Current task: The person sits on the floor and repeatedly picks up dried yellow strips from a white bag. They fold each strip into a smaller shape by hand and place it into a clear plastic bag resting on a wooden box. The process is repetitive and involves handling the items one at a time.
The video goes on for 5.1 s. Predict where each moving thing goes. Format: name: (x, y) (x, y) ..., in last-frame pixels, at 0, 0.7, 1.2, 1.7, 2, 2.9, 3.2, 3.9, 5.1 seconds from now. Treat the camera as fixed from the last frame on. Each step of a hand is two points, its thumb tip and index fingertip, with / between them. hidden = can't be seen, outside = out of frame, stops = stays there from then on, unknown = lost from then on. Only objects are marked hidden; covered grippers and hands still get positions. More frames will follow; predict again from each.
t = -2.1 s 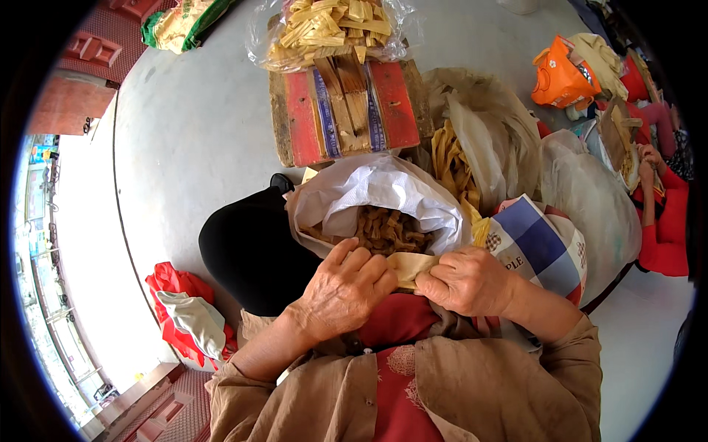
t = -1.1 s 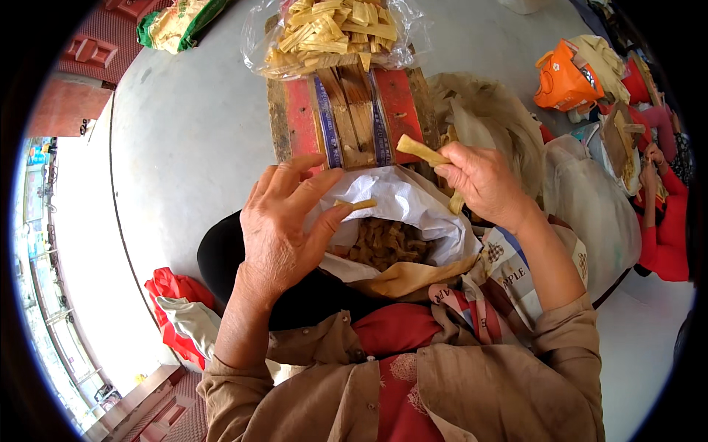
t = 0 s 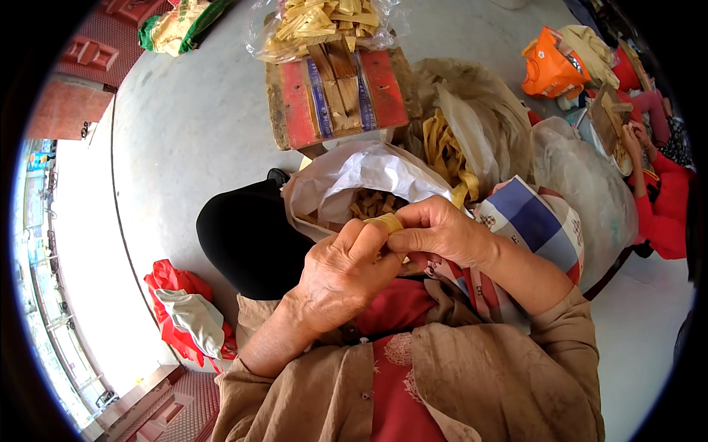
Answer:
long yellow tofu skin strip: (386, 223) (389, 221) (375, 238) (373, 237) (393, 276) (406, 135) (382, 212) (377, 243) (384, 250)
left hand: (381, 265)/(386, 257) (372, 252)/(370, 242) (362, 242)/(358, 247) (359, 251)/(354, 202) (364, 278)/(363, 268) (320, 152)/(318, 139) (363, 209)/(380, 234) (361, 286)/(371, 275) (359, 244)/(359, 253)
right hand: (385, 240)/(386, 251) (383, 229)/(370, 208) (387, 238)/(371, 212) (411, 246)/(410, 234) (416, 274)/(426, 269) (424, 137)/(417, 127) (395, 200)/(385, 182) (371, 266)/(363, 269) (400, 239)/(377, 212)

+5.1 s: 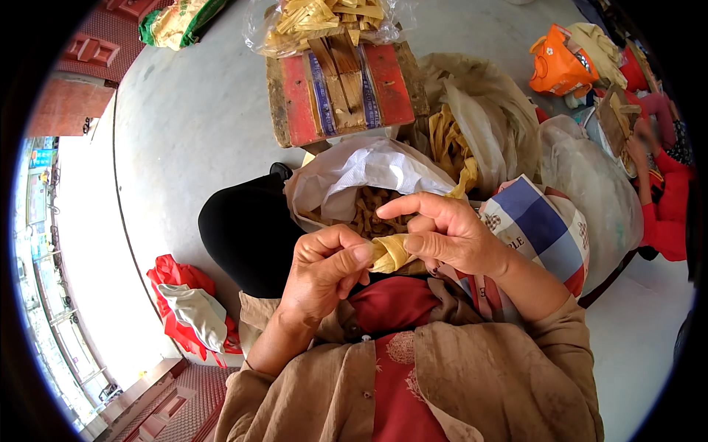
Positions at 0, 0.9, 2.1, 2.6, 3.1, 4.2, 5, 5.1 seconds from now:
long yellow tofu skin strip: (389, 252) (396, 266) (384, 206) (381, 237) (390, 260) (438, 216) (400, 242) (397, 255)
left hand: (364, 246)/(364, 255) (369, 268)/(367, 258) (330, 229)/(353, 254) (375, 284)/(380, 265) (363, 248)/(368, 239) (237, 216)/(256, 224) (375, 237)/(378, 266) (367, 254)/(368, 286)
right hand: (407, 242)/(383, 213) (417, 268)/(427, 259) (416, 177)/(406, 161) (387, 260)/(388, 278) (402, 257)/(393, 253) (449, 240)/(443, 213) (432, 250)/(425, 229) (435, 257)/(430, 242)

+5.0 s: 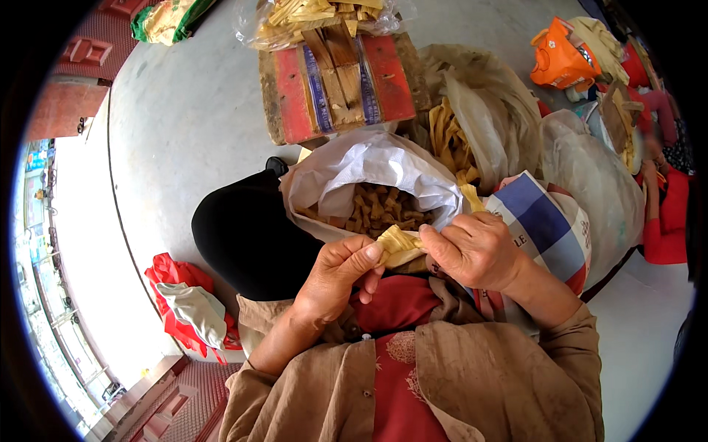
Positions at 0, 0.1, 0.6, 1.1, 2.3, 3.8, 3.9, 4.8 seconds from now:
long yellow tofu skin strip: (399, 244) (397, 259) (418, 241) (384, 156) (336, 242) (389, 239) (387, 244) (398, 251)
left hand: (374, 240)/(377, 269) (366, 258)/(367, 291) (385, 262)/(390, 230) (340, 177)/(340, 162) (290, 311)/(304, 281) (390, 253)/(377, 240) (388, 256)/(381, 249) (376, 273)/(382, 251)
right hand: (432, 251)/(426, 231) (435, 259)/(431, 244) (424, 257)/(428, 253) (420, 151)/(425, 144) (390, 249)/(383, 232) (395, 233)/(385, 221) (383, 235)/(376, 222) (416, 260)/(429, 258)

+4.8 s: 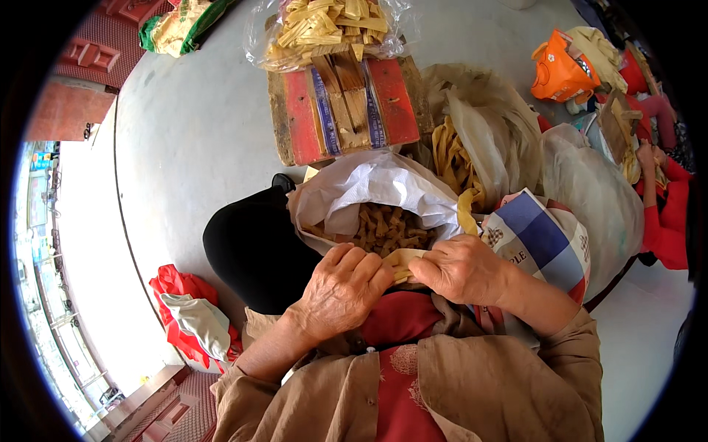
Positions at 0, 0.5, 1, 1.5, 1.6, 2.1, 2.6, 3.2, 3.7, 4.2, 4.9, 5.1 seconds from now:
long yellow tofu skin strip: (403, 269) (373, 146) (412, 153) (386, 259) (351, 295) (394, 272) (399, 281) (394, 258) (391, 249) (410, 277) (411, 126) (379, 224)
left hand: (382, 289)/(388, 269) (340, 161)/(337, 152) (333, 177)/(328, 156) (307, 289)/(325, 312) (245, 351)/(283, 360) (372, 316)/(384, 304) (371, 273)/(374, 264) (390, 280)/(383, 277) (349, 250)/(345, 228) (369, 282)/(373, 268) (323, 171)/(323, 156) (362, 214)/(371, 212)
right hand: (420, 277)/(432, 275) (397, 147)/(417, 149) (416, 152)/(429, 157) (415, 231)/(426, 216) (394, 260)/(399, 239) (393, 307)/(397, 308) (405, 282)/(387, 272) (391, 268)/(377, 238) (429, 260)/(424, 245) (432, 278)/(451, 271) (425, 139)/(429, 131) (407, 209)/(393, 199)

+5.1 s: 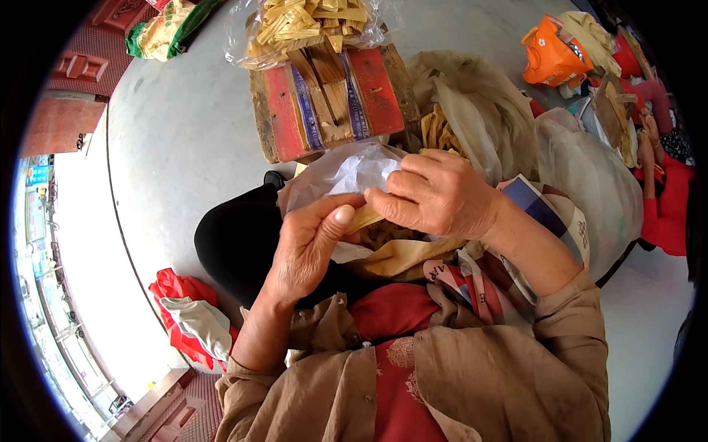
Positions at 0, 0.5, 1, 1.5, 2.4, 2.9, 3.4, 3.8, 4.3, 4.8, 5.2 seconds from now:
long yellow tofu skin strip: (364, 218) (323, 253) (380, 237) (388, 236) (381, 248) (404, 296) (329, 93) (396, 118) (371, 250) (393, 234) (392, 233)
left hand: (346, 208)/(355, 206) (322, 336)/(333, 319) (373, 275)/(382, 271) (378, 268)/(376, 260) (302, 240)/(306, 239) (366, 306)/(367, 292) (295, 112)/(295, 105) (307, 165)/(303, 146) (314, 272)/(333, 292) (384, 289)/(384, 275) (415, 289)/(414, 272)
right hand: (392, 201)/(377, 191) (380, 262)/(368, 269) (397, 251)/(385, 259) (388, 239)/(374, 216) (429, 249)/(426, 236) (428, 296)/(443, 289) (373, 92)/(377, 85) (416, 125)/(418, 117) (413, 214)/(405, 201) (408, 258)/(397, 264) (422, 235)/(435, 247)

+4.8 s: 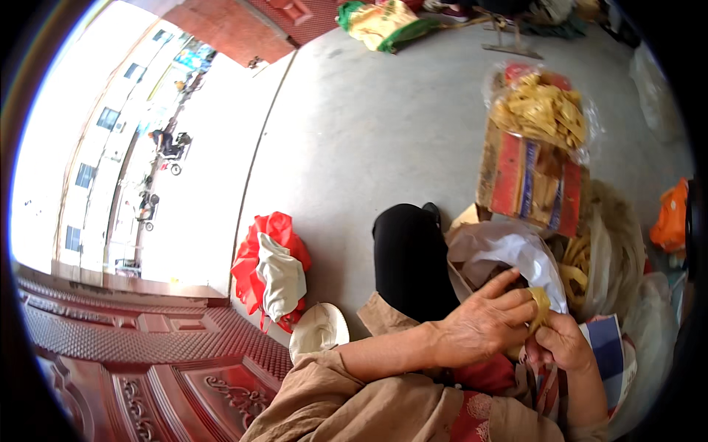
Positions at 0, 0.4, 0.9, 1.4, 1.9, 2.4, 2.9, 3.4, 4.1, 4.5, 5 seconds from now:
long yellow tofu skin strip: (538, 306) (538, 305) (537, 303) (526, 311) (517, 317) (505, 362) (593, 280) (521, 331) (523, 327) (532, 343) (531, 320)
left hand: (509, 342)/(516, 332) (525, 354)/(535, 340) (505, 316)/(519, 307) (520, 324)/(513, 320) (500, 282)/(499, 296) (481, 355)/(490, 346) (523, 318)/(528, 285) (517, 334)/(514, 350) (490, 347)/(506, 340) (520, 325)/(523, 321) (508, 334)/(517, 320)
right hand: (539, 328)/(522, 330) (554, 317)/(553, 331) (538, 312)/(538, 300) (526, 309)/(523, 285) (533, 337)/(536, 323) (520, 366)/(531, 370) (581, 303)/(572, 290) (519, 335)/(532, 308) (523, 337)/(512, 341) (538, 345)/(532, 340) (532, 325)/(534, 294)

